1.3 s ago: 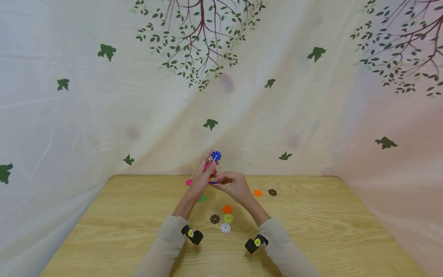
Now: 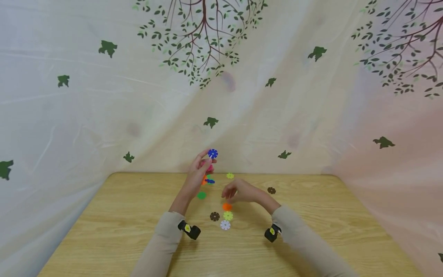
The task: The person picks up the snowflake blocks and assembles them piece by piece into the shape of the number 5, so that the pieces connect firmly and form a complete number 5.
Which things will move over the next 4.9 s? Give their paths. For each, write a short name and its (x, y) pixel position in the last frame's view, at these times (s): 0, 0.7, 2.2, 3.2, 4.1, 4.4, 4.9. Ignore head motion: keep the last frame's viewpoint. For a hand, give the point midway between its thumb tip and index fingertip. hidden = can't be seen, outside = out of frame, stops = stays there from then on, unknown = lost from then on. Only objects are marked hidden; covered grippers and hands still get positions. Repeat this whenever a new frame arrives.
orange snowflake block: (227, 207) (227, 207) (223, 188) (221, 182) stops
right hand: (226, 199) (226, 207) (221, 187) (220, 180) stops

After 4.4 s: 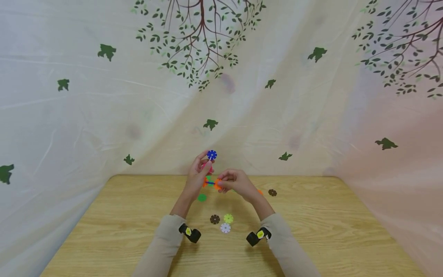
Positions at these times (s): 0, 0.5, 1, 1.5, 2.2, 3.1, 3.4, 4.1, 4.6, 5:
orange snowflake block: (218, 185) (219, 184) (217, 183) (216, 183) (219, 180) stops
left hand: (210, 156) (210, 156) (208, 154) (210, 155) (209, 155) (213, 161) (212, 160) (215, 164) stops
right hand: (218, 182) (219, 180) (216, 180) (216, 178) (219, 176) (223, 174) (222, 175) (223, 174) (225, 180) (226, 209)

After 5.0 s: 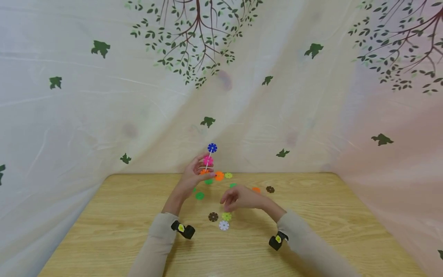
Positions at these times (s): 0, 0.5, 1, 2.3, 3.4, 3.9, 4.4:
white snowflake block: (224, 225) (224, 225) (223, 225) (222, 225) (226, 191) (227, 175) (225, 173)
right hand: (224, 206) (223, 223) (225, 224) (224, 225) (227, 191) (227, 177) (226, 172)

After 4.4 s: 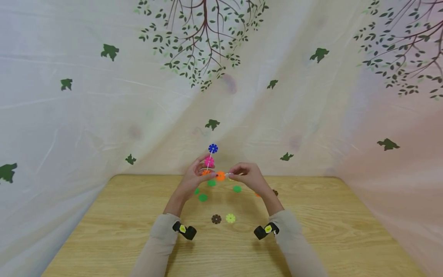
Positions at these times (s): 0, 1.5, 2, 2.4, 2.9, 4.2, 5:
left hand: (213, 164) (218, 174) stops

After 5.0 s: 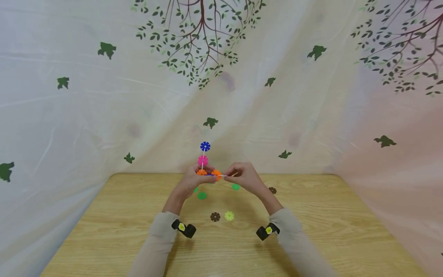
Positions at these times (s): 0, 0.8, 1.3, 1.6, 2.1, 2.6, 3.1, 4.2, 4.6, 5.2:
yellow-green snowflake block: (229, 216) (229, 216) (229, 216) (229, 216) (229, 216) (231, 214) (235, 207) (231, 179) (230, 179) (227, 178)
right hand: (224, 177) (227, 180) (230, 202) (229, 212) (228, 216) (231, 214) (233, 207) (233, 182) (231, 182) (229, 177)

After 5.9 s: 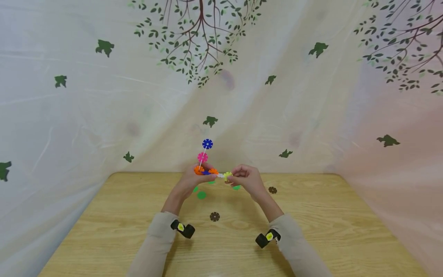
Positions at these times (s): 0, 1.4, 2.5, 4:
multicolored snowflake block assembly: (202, 157) (202, 157) (203, 155) (223, 148)
blue snowflake block: (206, 172) (205, 173) (205, 170) (213, 158)

